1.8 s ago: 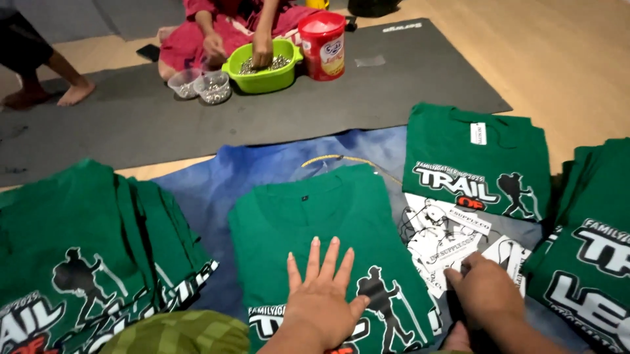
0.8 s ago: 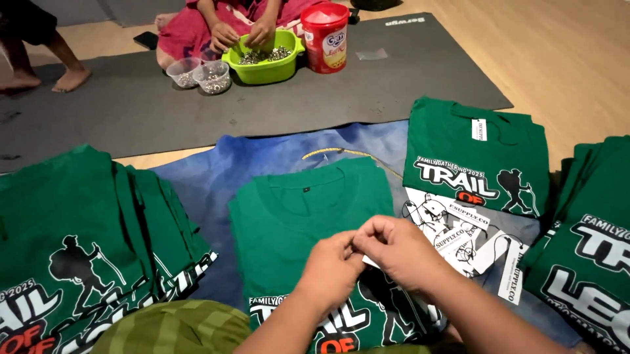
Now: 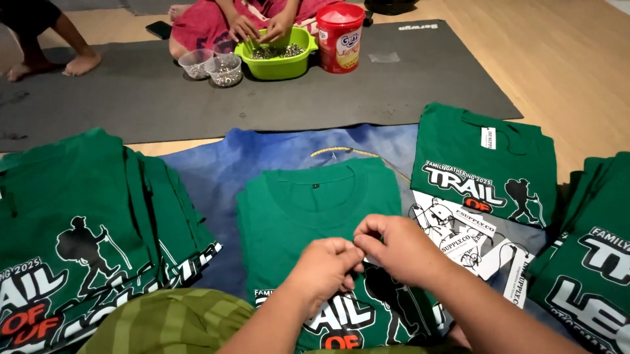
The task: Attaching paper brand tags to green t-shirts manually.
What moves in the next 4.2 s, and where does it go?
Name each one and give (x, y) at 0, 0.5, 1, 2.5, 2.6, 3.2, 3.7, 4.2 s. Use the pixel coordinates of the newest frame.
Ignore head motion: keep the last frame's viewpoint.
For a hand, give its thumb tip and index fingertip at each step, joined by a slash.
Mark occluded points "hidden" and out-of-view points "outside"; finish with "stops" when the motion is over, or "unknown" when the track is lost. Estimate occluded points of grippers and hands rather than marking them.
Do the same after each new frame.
green printed t-shirt: (333, 256) (333, 256) (333, 256) (333, 256) (333, 256) (331, 260) (327, 260) (337, 279)
white paper brand tag with black string: (388, 282) (392, 293) hidden (444, 274) (444, 275) (448, 275) (452, 274) hidden
left hand: (357, 255)/(361, 260) (341, 258)/(348, 261) (338, 255)/(342, 263) (365, 317)/(349, 303) (361, 353)/(351, 317) (341, 345)/(347, 332) (349, 287)/(342, 289) (365, 321)/(358, 321)
right hand: (361, 244)/(362, 250) (364, 259)/(358, 256) (405, 238)/(396, 233) (364, 260)/(363, 264) (366, 257)/(365, 262) (364, 258)/(365, 264) (369, 250)/(367, 256) (366, 255)/(369, 260)

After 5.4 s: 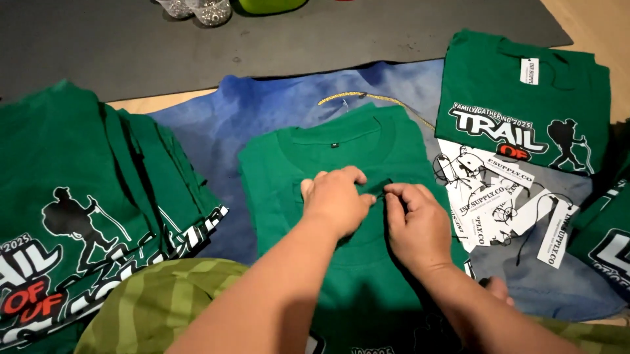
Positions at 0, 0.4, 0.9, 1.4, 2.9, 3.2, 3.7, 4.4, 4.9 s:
green printed t-shirt: (366, 285) (360, 281) (356, 284) (360, 278) (352, 275) stops
left hand: (366, 199)/(362, 189) (360, 186)/(349, 196) (348, 223)/(344, 205) (364, 214)/(355, 183) (347, 213)/(343, 183) (346, 215)/(342, 182) (350, 212)/(345, 181) stops
right hand: (391, 199)/(386, 192) (384, 201)/(380, 195) (379, 201)/(372, 200) (363, 200)/(354, 196) (359, 207)/(353, 202) (358, 210)/(353, 205) (358, 215)/(352, 209) (354, 212)/(350, 204) (353, 211)/(349, 204)

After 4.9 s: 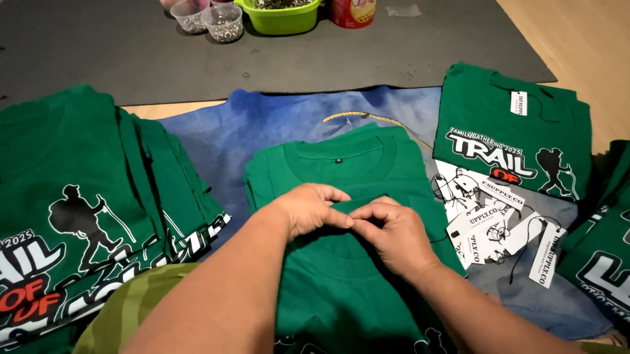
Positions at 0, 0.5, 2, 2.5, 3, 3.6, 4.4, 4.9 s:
left hand: (351, 224)/(345, 196) (346, 220)/(343, 195) (342, 216)/(344, 196) (341, 219)/(343, 212) (343, 221)/(345, 221) (342, 226)/(341, 225) (341, 221)/(343, 227) (332, 215)/(335, 224)
right hand: (354, 226)/(350, 220) (352, 227)/(347, 219) (353, 222)/(350, 220) (354, 214)/(358, 224) (355, 218)/(355, 224) stops

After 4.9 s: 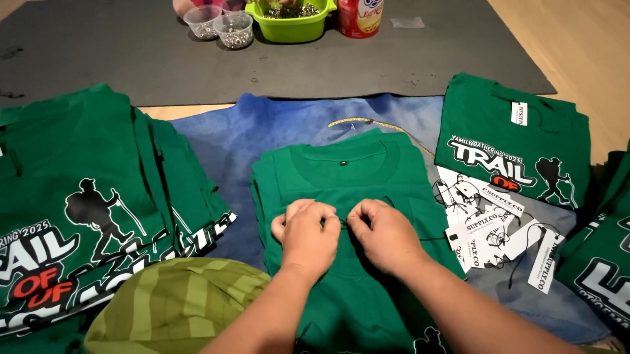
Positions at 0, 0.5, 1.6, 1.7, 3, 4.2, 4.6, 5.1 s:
white paper brand tag with black string: (460, 250) (440, 246) (373, 222) (364, 225) (363, 260) (376, 261) (355, 263) (348, 263)
left hand: (332, 217)/(335, 225) (326, 227)/(324, 231) (319, 257)/(309, 261) (319, 259)/(310, 262) (355, 271)/(354, 273) (354, 245)/(348, 260) (351, 245)/(344, 262) (345, 242)/(333, 244)
right hand: (353, 221)/(355, 230) (355, 228)/(359, 233) (350, 255)/(376, 250) (352, 253)/(377, 249) (364, 239)/(358, 236) (374, 234)/(376, 231) (374, 235)/(378, 230) (395, 213)/(397, 207)

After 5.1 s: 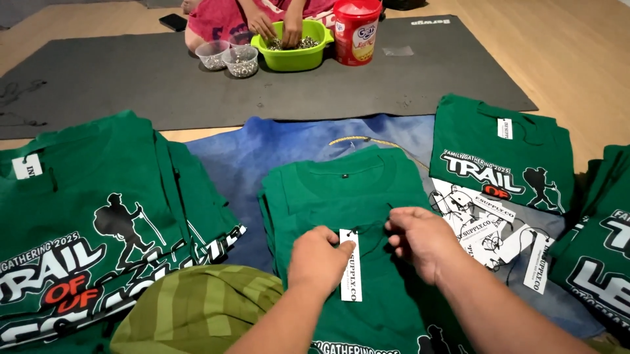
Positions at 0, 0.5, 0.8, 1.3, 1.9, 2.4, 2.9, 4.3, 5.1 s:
green printed t-shirt: (368, 297) (368, 297) (368, 297) (371, 295) (372, 265) (374, 261) (441, 229) (480, 142) (478, 146)
white paper brand tag with black string: (350, 265) (350, 262) (350, 262) (365, 269) (374, 223) (369, 221) (433, 176) (499, 129) (499, 129)
left hand: (347, 246)/(336, 249) (313, 228)/(325, 195) (317, 213)/(325, 197) (306, 241)/(294, 221) (319, 240)/(304, 231) (312, 233)/(309, 220) (394, 179)/(386, 159) (431, 189)/(433, 174) (431, 201)/(429, 182)
right hand: (392, 218)/(394, 213) (395, 232)/(414, 194) (393, 231)/(396, 189) (411, 238)/(417, 211) (421, 243)/(422, 226) (429, 245)/(417, 216) (482, 203)/(486, 176) (479, 206)/(484, 177) (477, 206)/(484, 178)

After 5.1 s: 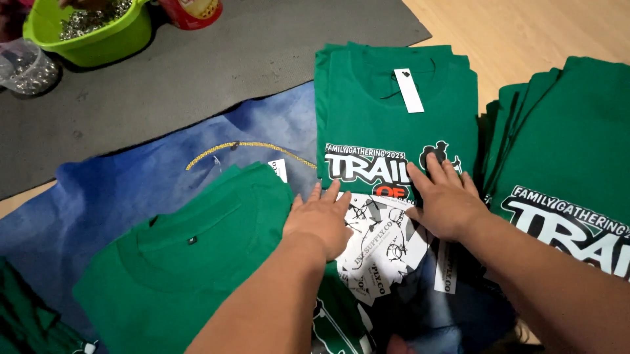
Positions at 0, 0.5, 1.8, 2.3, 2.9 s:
green printed t-shirt: (396, 126) (411, 136) stops
white paper brand tag with black string: hidden (384, 271) (358, 316) (322, 302) (337, 309)
left hand: (349, 230)/(345, 196) (359, 260)/(360, 222) (355, 347)/(352, 353) (310, 344)/outside outside
right hand: (408, 209)/(411, 165) (388, 241)/(391, 217) (367, 285)/(360, 283) (316, 335)/(315, 341) (327, 321)/(322, 325)

